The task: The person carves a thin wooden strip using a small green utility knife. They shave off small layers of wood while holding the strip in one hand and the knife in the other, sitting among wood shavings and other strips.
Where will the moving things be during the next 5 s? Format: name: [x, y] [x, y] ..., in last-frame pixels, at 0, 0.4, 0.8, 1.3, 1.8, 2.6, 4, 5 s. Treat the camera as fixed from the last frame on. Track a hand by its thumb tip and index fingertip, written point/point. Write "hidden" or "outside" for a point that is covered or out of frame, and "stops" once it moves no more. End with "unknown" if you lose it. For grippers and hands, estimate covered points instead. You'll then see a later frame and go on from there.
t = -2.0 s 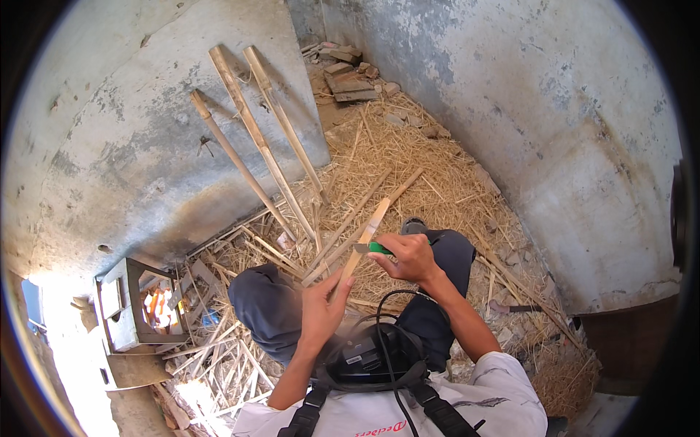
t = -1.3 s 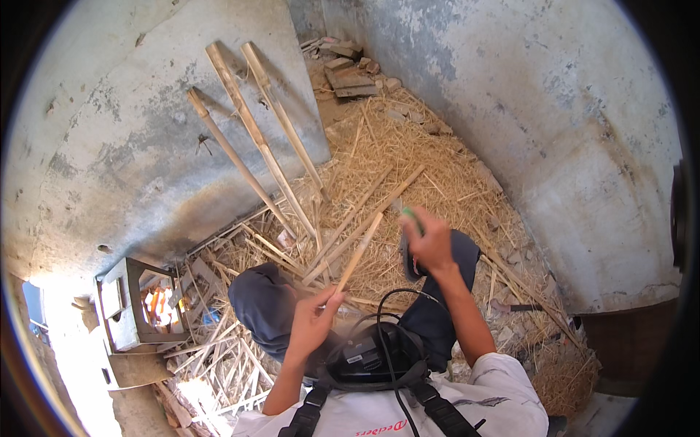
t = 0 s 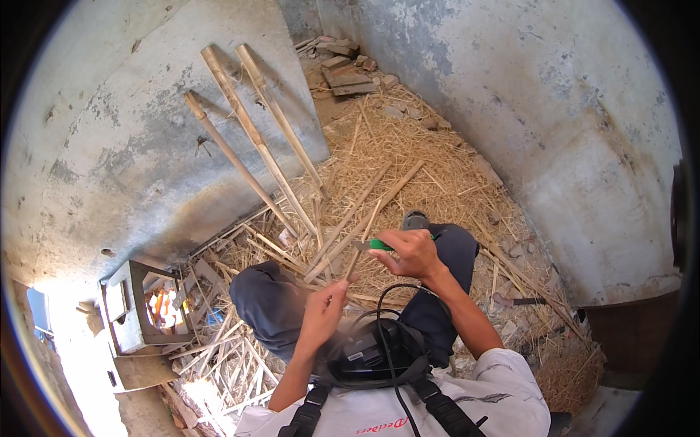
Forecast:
green utility knife: [378, 245] [379, 244] [427, 200] [382, 242] [386, 237] [395, 236] [425, 204] [385, 243]
thin wooden strip: [355, 257] [355, 259] [348, 275] [358, 259] [358, 260] [350, 264] [346, 275] [354, 264]
left hand: [345, 285]/[355, 279] [342, 287]/[357, 286] [331, 307]/[348, 308] [342, 290]/[355, 286] [341, 296]/[354, 292] [335, 299]/[343, 292] [333, 309]/[335, 301] [346, 296]/[341, 285]
right hand: [370, 254]/[377, 239] [371, 254]/[378, 238] [414, 201]/[418, 201] [374, 253]/[381, 237] [378, 247]/[386, 234] [387, 242]/[393, 232] [410, 208]/[415, 205] [378, 250]/[385, 237]

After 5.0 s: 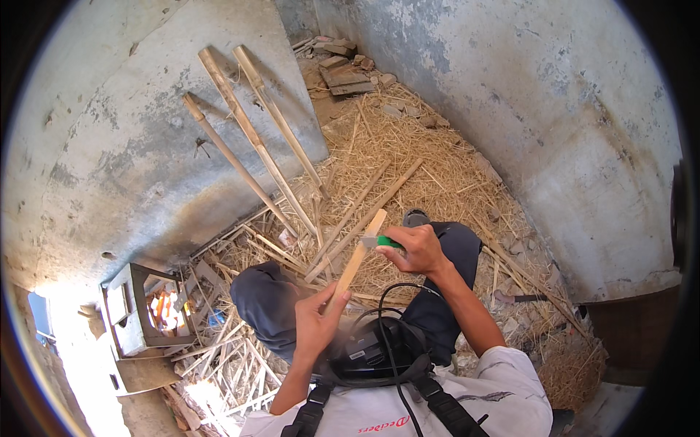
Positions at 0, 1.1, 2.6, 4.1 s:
green utility knife: [385, 241] [407, 210] [393, 224] [380, 244]
thin wooden strip: [354, 262] [330, 269] [354, 254] [349, 255]
left hand: [347, 294]/[342, 283] [316, 302]/[333, 303] [352, 281]/[350, 272] [349, 280]/[337, 281]
right hand: [378, 249]/[385, 236] [398, 211]/[401, 209] [391, 228]/[393, 219] [373, 252]/[379, 239]

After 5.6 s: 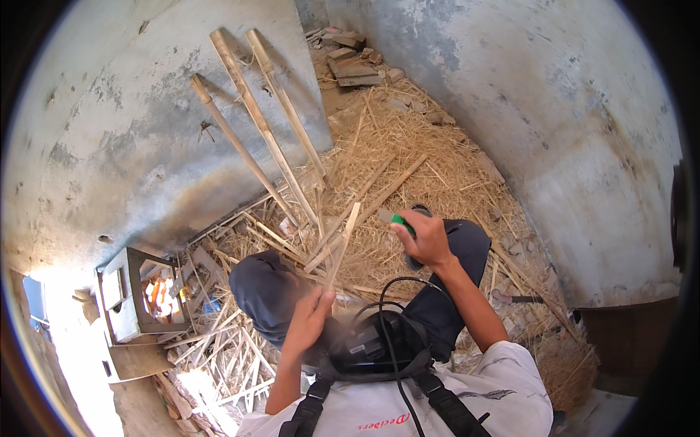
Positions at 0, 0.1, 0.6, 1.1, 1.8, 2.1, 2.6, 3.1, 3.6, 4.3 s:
green utility knife: [399, 221] [393, 233] [374, 244] [379, 232] [373, 245] [374, 243] [380, 233] [381, 227] [381, 234] [411, 203]
thin wooden strip: [339, 257] [349, 252] [366, 236] [357, 244] [362, 239] [362, 239] [356, 248] [352, 247] [355, 248] [343, 267]
left hand: [333, 292]/[329, 304] [339, 286]/[335, 301] [354, 269]/[348, 278] [348, 276]/[345, 285] [353, 271]/[346, 278] [353, 270]/[343, 277] [348, 281]/[339, 288] [342, 285]/[334, 293] [345, 281]/[335, 287] [339, 297]/[328, 301]
right hand: [392, 224]/[398, 215] [385, 238]/[391, 227] [368, 253]/[374, 242] [378, 233]/[385, 225] [368, 253]/[375, 242] [368, 253]/[375, 241] [374, 243]/[382, 231] [386, 220]/[393, 213] [374, 242]/[381, 230] [403, 205]/[407, 204]

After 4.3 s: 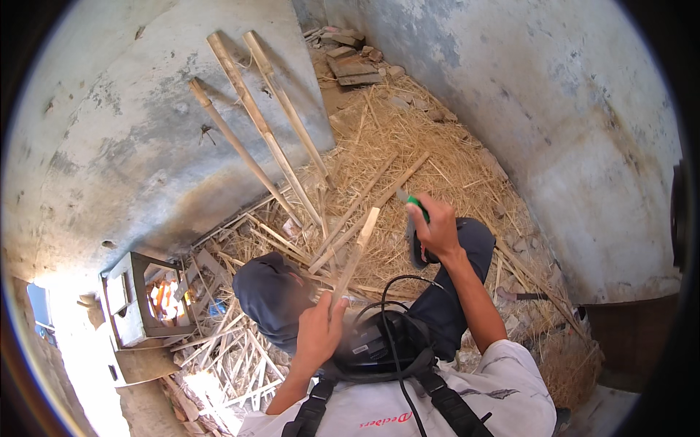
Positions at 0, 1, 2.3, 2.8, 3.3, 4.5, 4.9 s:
green utility knife: [416, 203] [415, 209] [421, 213] [411, 213] [427, 210] [373, 247] [373, 245]
thin wooden strip: [349, 268] [336, 287] [258, 151] [316, 150] [416, 189] [392, 155] [390, 158]
left hand: [344, 299]/[334, 302] [342, 295]/[330, 297] [346, 240]/[329, 216] [339, 221]/[344, 211] [373, 260]/[369, 238] [374, 256]/[358, 255] [360, 248]/[351, 256]
right hand: [408, 205]/[412, 204] [409, 213]/[406, 211] [401, 209]/[397, 215] [389, 215]/[380, 206] [401, 209]/[394, 197] [370, 257]/[374, 243] [368, 255]/[375, 241]

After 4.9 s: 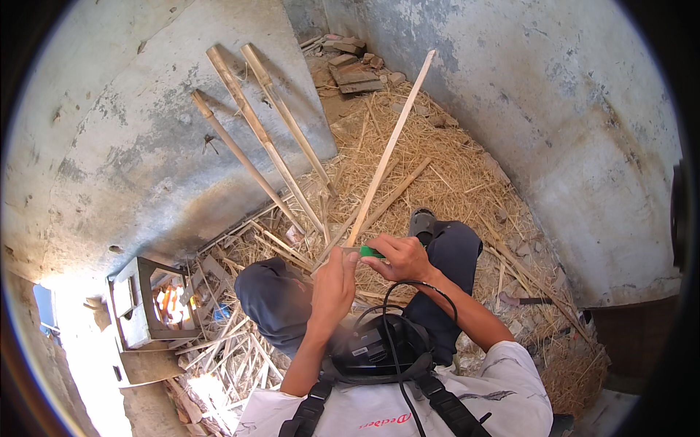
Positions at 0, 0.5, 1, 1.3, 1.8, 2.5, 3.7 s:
green utility knife: [367, 251] [371, 243] [372, 242] [377, 236] [414, 211] [366, 258] [371, 246]
thin wooden strip: [383, 166] [382, 170] [383, 179] [382, 188] [380, 207] [377, 170] [377, 182]
left hand: [354, 254]/[346, 262] [354, 256]/[346, 262] [346, 265]/[341, 274] [342, 275]/[337, 284] [333, 306]/[331, 315] [364, 265]/[362, 268] [352, 265]/[347, 273]
right hand: [363, 261]/[369, 247] [366, 252]/[374, 240] [368, 250]/[375, 238] [375, 242]/[381, 231] [406, 213]/[410, 211] [365, 268]/[368, 253] [366, 255]/[372, 243]

